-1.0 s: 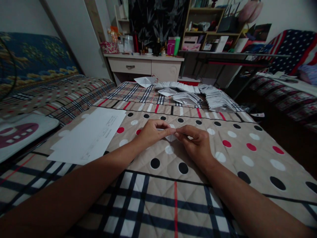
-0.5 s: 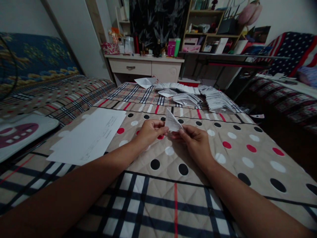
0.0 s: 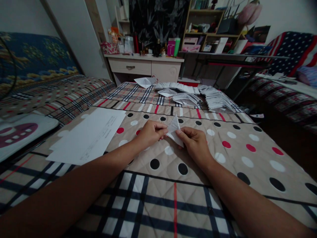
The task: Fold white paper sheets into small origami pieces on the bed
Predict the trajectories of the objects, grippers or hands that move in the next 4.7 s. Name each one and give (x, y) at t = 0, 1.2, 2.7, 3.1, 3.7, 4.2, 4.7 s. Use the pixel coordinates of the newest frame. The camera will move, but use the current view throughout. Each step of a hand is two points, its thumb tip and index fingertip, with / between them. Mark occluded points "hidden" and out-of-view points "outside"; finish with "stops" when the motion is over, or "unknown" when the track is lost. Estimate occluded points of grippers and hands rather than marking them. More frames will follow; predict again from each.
folded white paper origami piece: (174, 131) (175, 136) (176, 131) (171, 132) (176, 132) (174, 137) (173, 138)
left hand: (168, 131)/(169, 135) (169, 132)/(173, 132) (177, 136)/(167, 134) (175, 134)/(169, 129) (174, 130)/(173, 134) (173, 131)/(173, 137) (172, 133)/(170, 140)
right hand: (175, 130)/(177, 140) (180, 133)/(179, 143) (181, 125)/(179, 139) (174, 130)/(176, 131) (179, 126)/(178, 131) (177, 130)/(178, 133) (174, 131)/(176, 136)

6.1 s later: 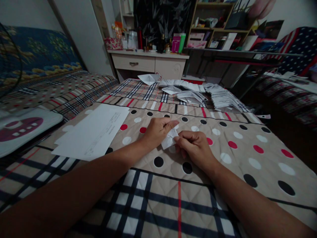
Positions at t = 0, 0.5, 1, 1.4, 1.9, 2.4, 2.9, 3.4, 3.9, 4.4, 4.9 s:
folded white paper origami piece: (170, 138) (173, 127) (173, 126) (171, 130) (166, 135) (182, 117) (178, 128) (176, 130) (177, 130) (177, 131) (178, 132)
left hand: (179, 121)/(169, 132) (156, 103)/(158, 118) (178, 120)/(171, 125) (181, 122)/(171, 129) (172, 111)/(162, 126) (173, 113)/(172, 114) (177, 125)/(177, 123) (179, 126)/(178, 126) (177, 127)/(179, 126) (175, 129)/(176, 128) (173, 128)/(174, 127)
right hand: (174, 137)/(180, 151) (179, 133)/(180, 147) (174, 133)/(175, 144) (169, 139)/(174, 150) (169, 147)/(182, 157) (180, 127)/(178, 137) (184, 125)/(183, 121) (181, 127)/(179, 129) (181, 129)/(179, 131) (181, 129)/(180, 131) (183, 129)/(182, 130)

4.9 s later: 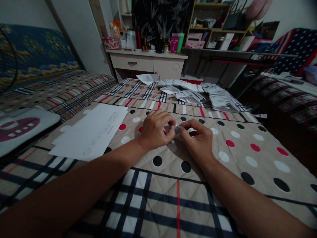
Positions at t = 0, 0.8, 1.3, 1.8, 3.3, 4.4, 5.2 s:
left hand: (171, 127)/(173, 127) (174, 128)/(177, 127) (171, 126)/(173, 126) (166, 125)/(169, 124) (171, 130)/(177, 128) (174, 131)/(171, 131) (172, 131)/(165, 130)
right hand: (182, 128)/(180, 129) (181, 129)/(177, 128) (184, 127)/(180, 126) (192, 123)/(189, 122) (187, 126)/(185, 127) (178, 129)/(179, 126) (178, 128)/(186, 132)

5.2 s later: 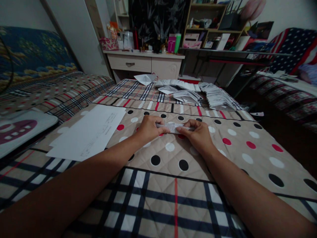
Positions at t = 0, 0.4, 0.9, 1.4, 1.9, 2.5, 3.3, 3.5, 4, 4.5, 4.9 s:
folded white paper origami piece: (173, 128) (173, 127) (172, 124) (170, 125) (171, 118) (175, 121) (174, 120) (177, 124) (176, 122) (172, 125) (178, 116)
left hand: (169, 130)/(163, 130) (167, 125)/(164, 122) (174, 123)/(168, 112) (170, 115)/(168, 126) (172, 118)/(167, 128) (178, 121)/(172, 130) (167, 113)/(170, 123) (174, 122)/(173, 123) (171, 121)/(170, 118) (165, 123)/(169, 115) (164, 123)/(167, 112)
right hand: (176, 127)/(184, 131) (177, 127)/(185, 128) (174, 128)/(178, 130) (171, 129)/(175, 131) (184, 119)/(183, 120) (180, 121)/(181, 133) (180, 122)/(180, 130) (179, 123)/(181, 123) (182, 121)/(180, 122) (182, 125)/(180, 124) (191, 113)/(188, 113)

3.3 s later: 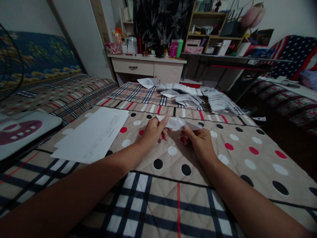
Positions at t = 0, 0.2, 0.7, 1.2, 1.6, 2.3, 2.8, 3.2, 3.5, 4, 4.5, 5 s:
folded white paper origami piece: (176, 124) (179, 128) (178, 126) (174, 128) (180, 119) (188, 103) (187, 103) (186, 103) hidden hidden hidden hidden
white printed paper sheet: (97, 134) (97, 134) (97, 134) (97, 134) (97, 134) (97, 134) (97, 134) (97, 134) (97, 134) (97, 134) (97, 134) (100, 126)
left hand: (170, 118)/(173, 127) (176, 126)/(175, 126) (174, 125)/(172, 122) (167, 126)/(171, 119) (166, 127)/(170, 116) (168, 129)/(174, 121) (169, 130)/(176, 127) (169, 130)/(177, 128) (169, 130)/(176, 128) (152, 136)/(158, 131) (114, 143)/(109, 128) (106, 136)/(106, 134)
right hand: (182, 126)/(182, 134) (181, 127)/(184, 127) (185, 126)/(182, 126) (184, 129)/(182, 128) (193, 117)/(190, 117) (195, 103)/(195, 103) (195, 102)/(195, 101) (190, 108)/(190, 104) (186, 112)/(188, 105) (176, 132)/(177, 123) stops

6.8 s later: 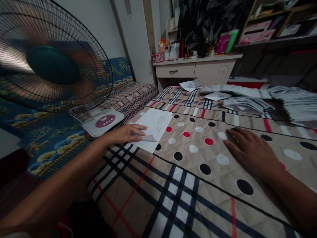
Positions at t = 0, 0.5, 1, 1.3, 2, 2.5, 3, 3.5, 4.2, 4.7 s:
white printed paper sheet: (154, 127) (178, 122) (198, 126) (201, 128) (203, 130) (202, 130) (202, 130) (202, 132) stops
left hand: (143, 140)/(146, 138) (190, 136)/(184, 137) (214, 145)/(210, 148) (210, 148)/(208, 150) (211, 156)/(207, 154) (211, 153)/(206, 152) (199, 149)/(206, 151) (211, 155)/(207, 153) (213, 166)/(204, 156) (205, 157)/(205, 155)
right hand: (227, 141)/(222, 127) (225, 140)/(224, 130) (224, 149)/(220, 144) (228, 147)/(220, 148) (227, 151)/(225, 153) (226, 159)/(222, 151) (226, 151)/(225, 155) (228, 149)/(224, 154) (234, 164)/(223, 150) (236, 163)/(223, 149)

